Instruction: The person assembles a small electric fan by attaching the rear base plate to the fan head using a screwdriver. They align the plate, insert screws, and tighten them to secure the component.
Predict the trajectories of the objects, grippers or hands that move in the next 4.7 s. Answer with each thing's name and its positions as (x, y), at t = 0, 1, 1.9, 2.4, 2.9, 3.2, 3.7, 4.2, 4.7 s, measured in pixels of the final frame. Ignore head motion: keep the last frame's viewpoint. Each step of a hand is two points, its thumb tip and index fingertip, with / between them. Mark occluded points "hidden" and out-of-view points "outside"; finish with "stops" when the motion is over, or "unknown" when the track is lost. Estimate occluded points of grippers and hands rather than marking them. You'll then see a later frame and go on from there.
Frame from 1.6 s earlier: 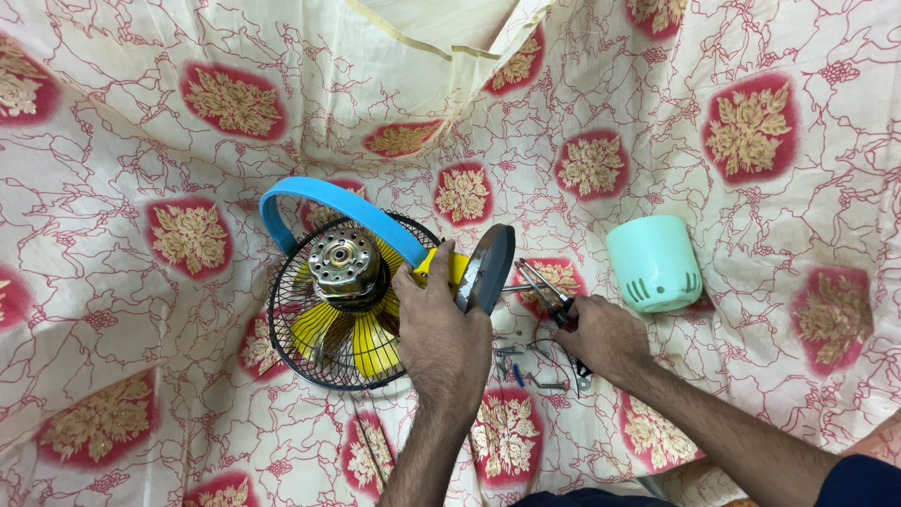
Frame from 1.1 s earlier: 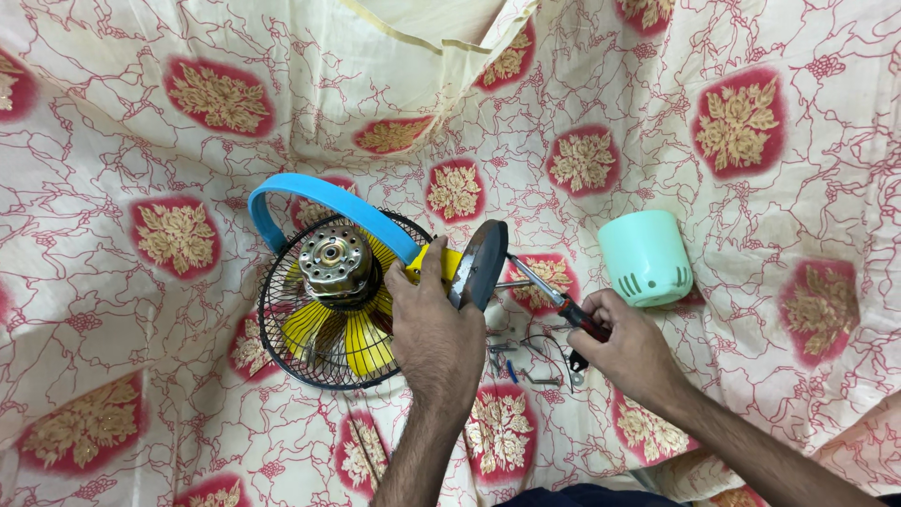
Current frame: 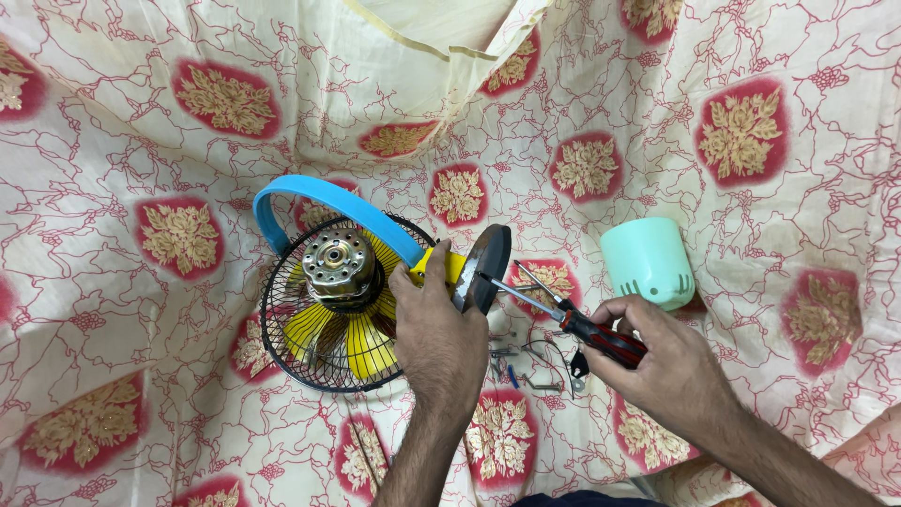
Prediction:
red and black screwdriver: (570, 321) (573, 298) (569, 305) (581, 322) (571, 315) (572, 318) (579, 322) (565, 324) (568, 316)
right hand: (588, 355)/(601, 313) (585, 322)/(589, 306) (574, 330)/(591, 312) (575, 310)/(589, 338) (566, 337)/(594, 321) (563, 340)/(586, 316) (574, 308)/(590, 339) (561, 318)/(589, 361) (558, 334)/(578, 324)

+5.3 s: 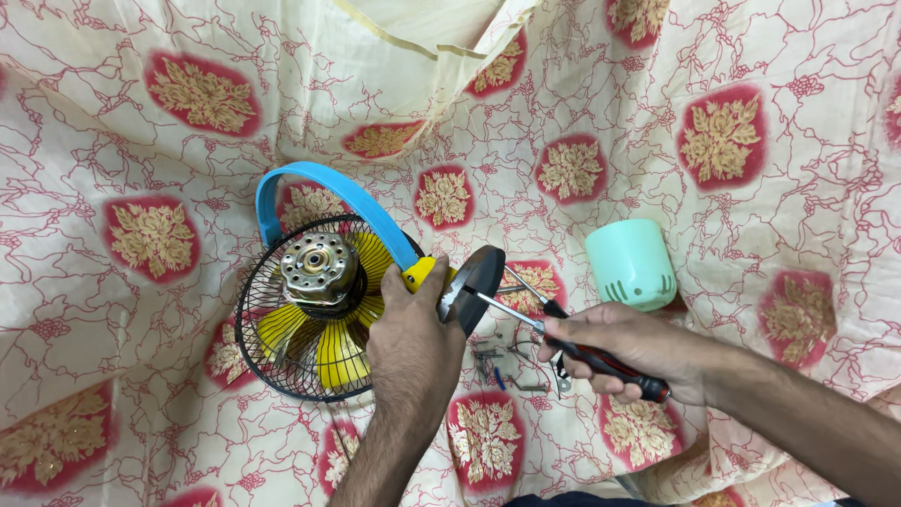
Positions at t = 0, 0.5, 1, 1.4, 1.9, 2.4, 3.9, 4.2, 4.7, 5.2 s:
round dark base plate: (474, 289) (474, 291) (472, 289) (467, 280) (467, 292) (461, 292) (453, 293) (457, 294) (456, 295) (462, 291)
red and black screwdriver: (558, 337) (552, 337) (547, 343) (546, 324) (550, 349) (538, 346) (530, 284) stops
small screw: hidden hidden hidden hidden hidden hidden hidden hidden (482, 340) (459, 329)
left hand: (446, 322)/(441, 253) (446, 324)/(440, 254) (446, 317)/(437, 250) (445, 306)/(425, 247) (439, 327)/(427, 264) (440, 318)/(420, 266) (431, 327)/(408, 263) (432, 330)/(410, 262) (436, 319)/(408, 259) (437, 331)/(420, 262)
right hand: (552, 323)/(550, 362) (537, 353)/(560, 378) (526, 358)/(545, 377) (536, 342)/(550, 344) (544, 329)/(534, 374) (527, 363)/(536, 372) (502, 334)/(507, 328) (473, 345)/(484, 336) (490, 338)/(487, 340) (467, 332)/(462, 328)

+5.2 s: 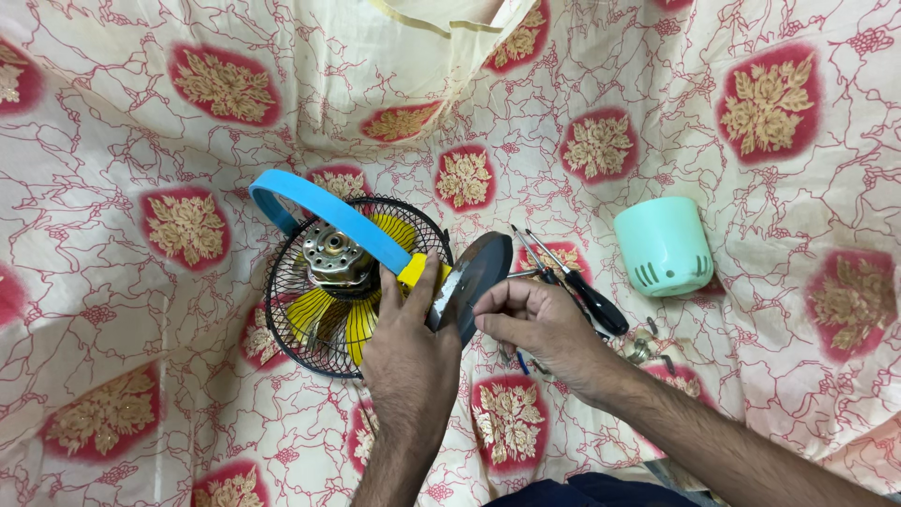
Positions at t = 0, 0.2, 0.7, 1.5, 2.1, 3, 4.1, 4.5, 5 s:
small screw: (473, 317) (465, 300) (456, 303) hidden hidden hidden hidden hidden hidden
right hand: (480, 320)/(476, 317) (480, 313)/(471, 302) (467, 312)/(458, 303) (466, 307)/(461, 313) (462, 309)/(477, 310) (461, 307)/(458, 306) (460, 311)/(460, 305) (458, 302)/(457, 312) (454, 297)/(453, 308)

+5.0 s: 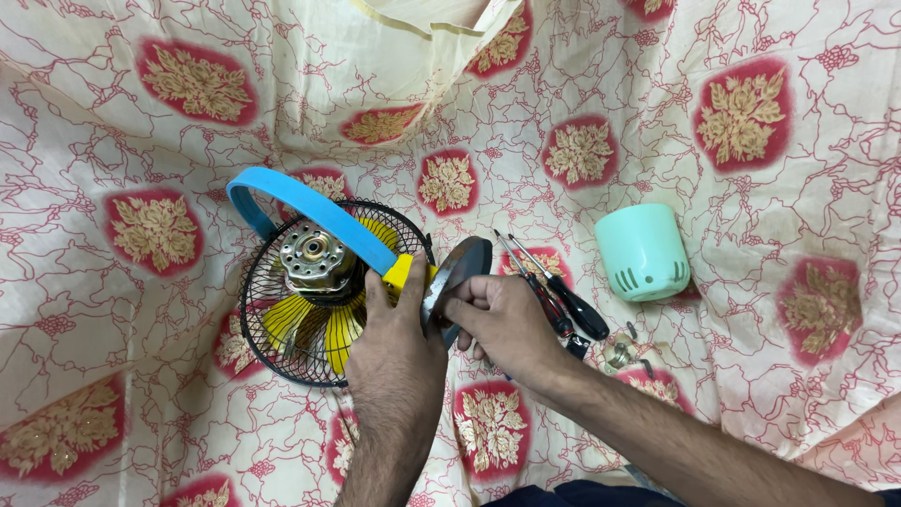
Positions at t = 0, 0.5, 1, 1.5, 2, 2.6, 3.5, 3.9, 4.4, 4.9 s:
small fan with yellow blades and blue arm: (325, 279) (325, 279) (327, 278) (326, 280) (325, 281) (325, 284) (328, 291) (349, 300) (365, 294) (348, 301)
round dark base plate: (455, 283) (454, 283) (455, 287) (456, 286) (453, 285) (452, 286) (462, 294) (474, 302) (479, 291) (468, 288)
black screwdriver: (556, 284) (556, 284) (556, 284) (556, 284) (556, 284) (556, 284) (565, 290) (583, 285) (622, 347) (581, 349)
left hand: (426, 320)/(417, 248) (434, 321)/(417, 246) (434, 323)/(419, 249) (434, 324)/(417, 248) (434, 323)/(417, 249) (439, 326)/(416, 247) (436, 312)/(419, 244) (455, 309)/(429, 244) (459, 294)/(431, 231) (453, 290)/(421, 229)
right hand: (438, 302)/(437, 313) (446, 315)/(452, 300) (454, 315)/(476, 277) (449, 316)/(474, 274) (451, 316)/(475, 295) (442, 315)/(468, 289) (575, 334)/(588, 302) (579, 304)/(585, 309) (617, 360)/(612, 373) (579, 364)/(573, 356)

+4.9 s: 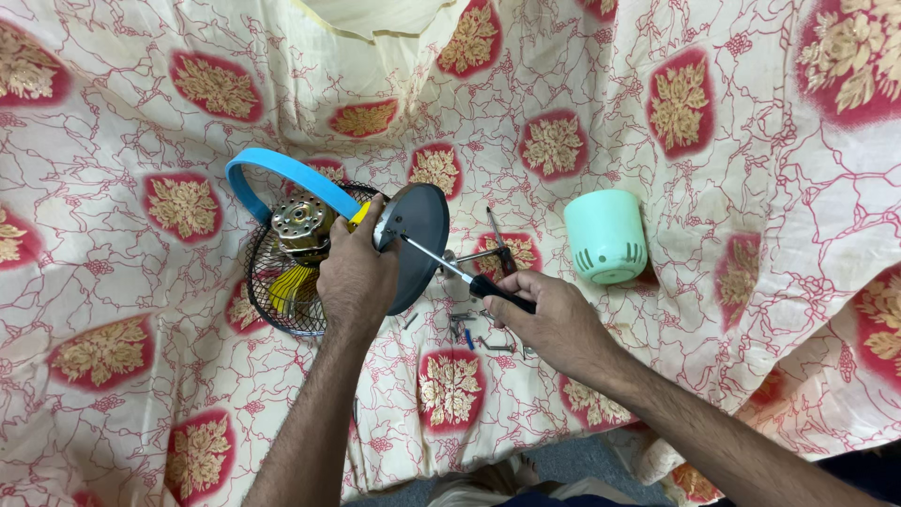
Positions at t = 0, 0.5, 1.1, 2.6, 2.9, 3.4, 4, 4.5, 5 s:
small fan with yellow blades and blue arm: (313, 246) (311, 241) (310, 238) (312, 242) (310, 248) (283, 253) (287, 243) stops
round dark base plate: (414, 245) (414, 242) (413, 241) (415, 238) (417, 240) (405, 222) stops
black screwdriver: (479, 284) (465, 270) (461, 248) (446, 252) (446, 263) (396, 248) (374, 257) (391, 265) (403, 253)
right hand: (490, 305)/(495, 305) (484, 300)/(494, 288) (478, 272)/(479, 286) (468, 276)/(492, 287) (475, 271)/(483, 272) (477, 258)/(477, 231) (455, 272)/(475, 253) (464, 263)/(470, 291) (464, 276)/(479, 274)

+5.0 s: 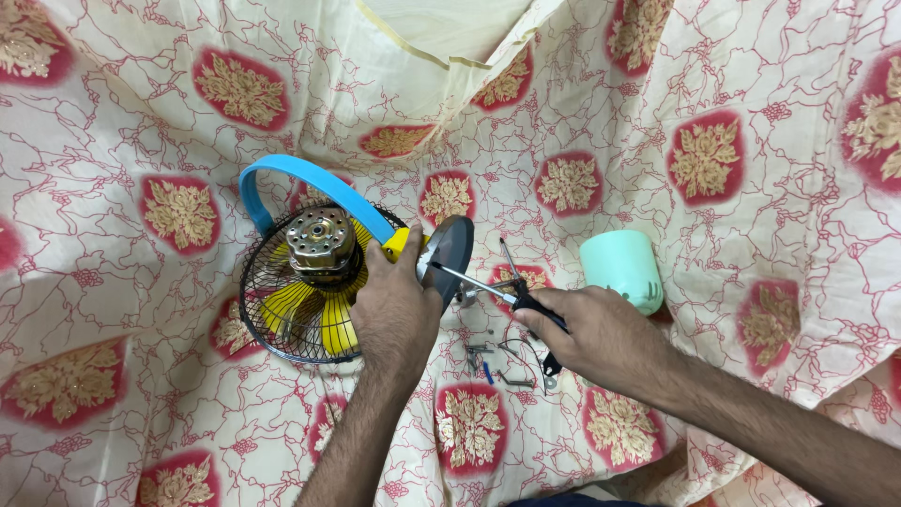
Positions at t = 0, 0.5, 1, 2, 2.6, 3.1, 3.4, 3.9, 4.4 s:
round dark base plate: (448, 261) (441, 260) (437, 258) (440, 258) (445, 265) (430, 288) stops
left hand: (425, 291)/(414, 227) (420, 288)/(408, 227) (422, 274)/(402, 227) (426, 269)/(408, 223) (434, 276)/(410, 221) (427, 228)/(389, 244) (438, 227)/(407, 241) (445, 232)/(392, 239) (446, 234)/(393, 244)
right hand: (522, 317)/(528, 315) (522, 298)/(508, 338) (509, 314)/(518, 323) (515, 301)/(525, 312) (515, 313)/(522, 322) (522, 319)/(520, 301) (511, 317)/(531, 348) (514, 326)/(518, 326) (517, 317)/(525, 321)

